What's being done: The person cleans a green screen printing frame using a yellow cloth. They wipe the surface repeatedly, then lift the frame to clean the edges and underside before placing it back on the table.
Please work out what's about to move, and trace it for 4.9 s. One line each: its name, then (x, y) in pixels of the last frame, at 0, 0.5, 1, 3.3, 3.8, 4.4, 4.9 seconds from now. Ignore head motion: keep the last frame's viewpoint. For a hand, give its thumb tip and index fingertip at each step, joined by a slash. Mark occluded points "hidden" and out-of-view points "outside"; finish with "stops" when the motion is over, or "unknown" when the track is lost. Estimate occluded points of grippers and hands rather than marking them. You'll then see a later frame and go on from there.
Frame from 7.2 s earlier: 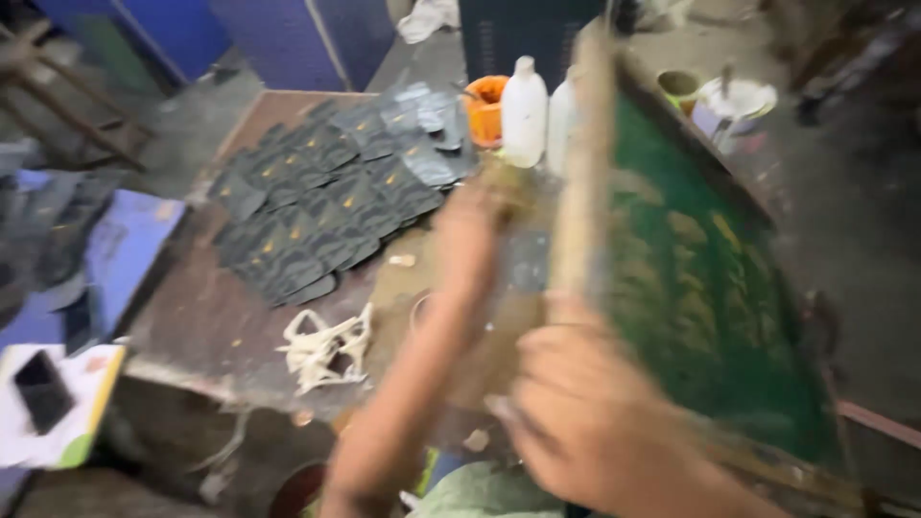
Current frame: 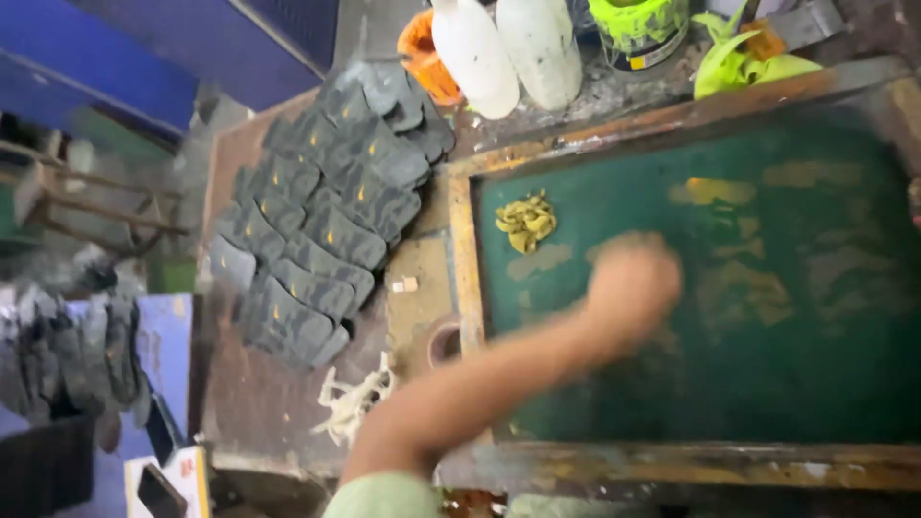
green screen printing frame: hidden (693, 292) (690, 300) hidden hidden (710, 284) (697, 283)
crumpled yellow cloth: (525, 220) (525, 220) (525, 220) (514, 189) (616, 155) (727, 189) (616, 182)
left hand: (655, 282)/(650, 281) (670, 199)/(667, 200) (751, 272)/(755, 265) (533, 208)/(527, 197) (623, 180)/(624, 181) (714, 190)/(728, 172) (614, 201)/(610, 204)

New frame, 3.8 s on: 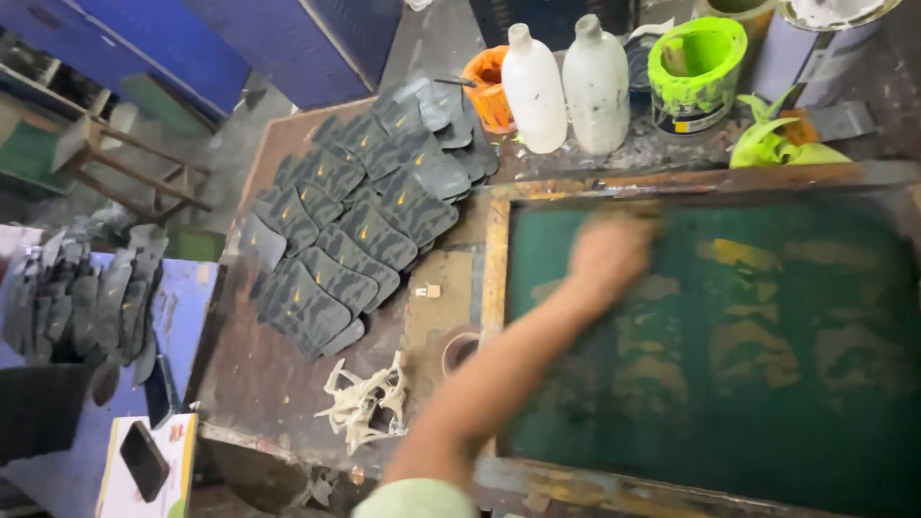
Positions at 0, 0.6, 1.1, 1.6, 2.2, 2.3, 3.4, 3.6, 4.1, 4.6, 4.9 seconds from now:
green screen printing frame: hidden (708, 353) (697, 351) (698, 360) (697, 342) (684, 345) (698, 352) (693, 346) (687, 348) stops
crumpled yellow cloth: (633, 219) (733, 264) (631, 243) (709, 282) (656, 298) (682, 414) (694, 259) (768, 397) (768, 411) (758, 358) (781, 455)
left hand: (637, 242)/(638, 244) (721, 264)/(734, 250) (626, 261)/(622, 262) (691, 287)/(693, 281) (631, 321)/(650, 301) (655, 439)/(680, 426) (695, 294)/(700, 287) (739, 431)/(763, 410) (745, 436)/(761, 422) (741, 387)/(756, 377) (741, 483)/(770, 476)

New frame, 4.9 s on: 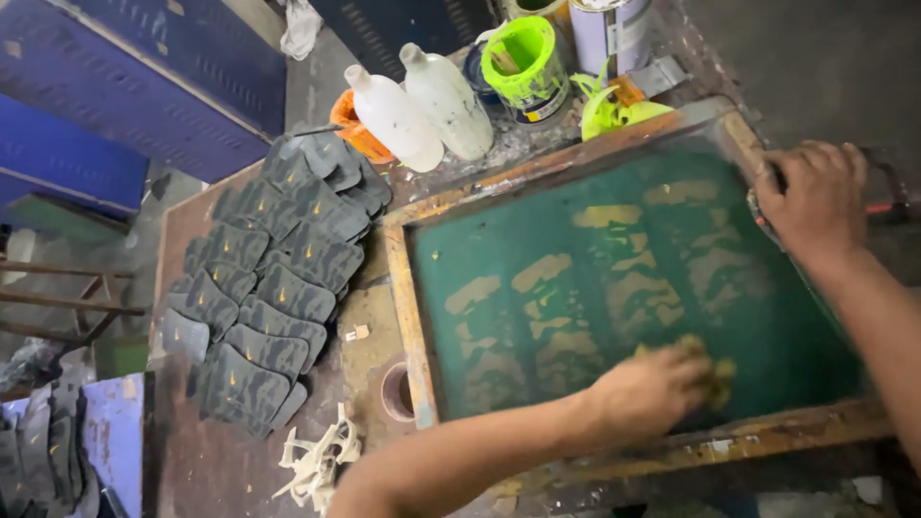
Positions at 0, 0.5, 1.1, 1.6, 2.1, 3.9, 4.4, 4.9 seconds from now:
crumpled yellow cloth: (698, 371) (637, 252) (616, 179) (637, 229) (751, 308) (594, 211) (446, 289) (707, 405)
left hand: (677, 407)/(700, 393) (655, 295)/(665, 259) (624, 220)/(627, 212) (649, 256)/(650, 238) (720, 295)/(739, 280) (601, 241)/(603, 226) (465, 327)/(459, 326) (690, 407)/(692, 405)

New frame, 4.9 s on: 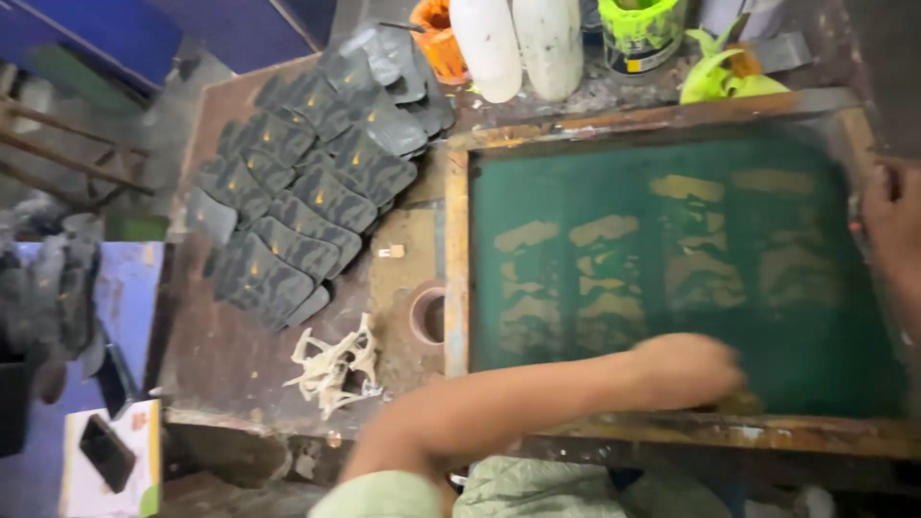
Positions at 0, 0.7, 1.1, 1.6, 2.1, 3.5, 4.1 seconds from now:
green screen printing frame: (662, 273) (653, 281) (661, 281) (672, 286) (662, 279) (664, 291) (683, 252)
crumpled yellow cloth: (734, 396) (666, 313) (636, 284) (619, 164) (584, 271) (652, 290) (653, 224)
left hand: (716, 393)/(717, 393) (652, 301)/(674, 284) (641, 319)/(657, 292) (626, 179)/(628, 171) (581, 299)/(589, 282) (640, 329)/(656, 289) (654, 244)/(665, 235)
right hand: (892, 188)/(884, 180) (879, 200)/(885, 189) (883, 200)/(889, 195) (882, 196)/(885, 192) (869, 190)/(865, 189) (874, 190)/(889, 190) (866, 191)/(881, 181)

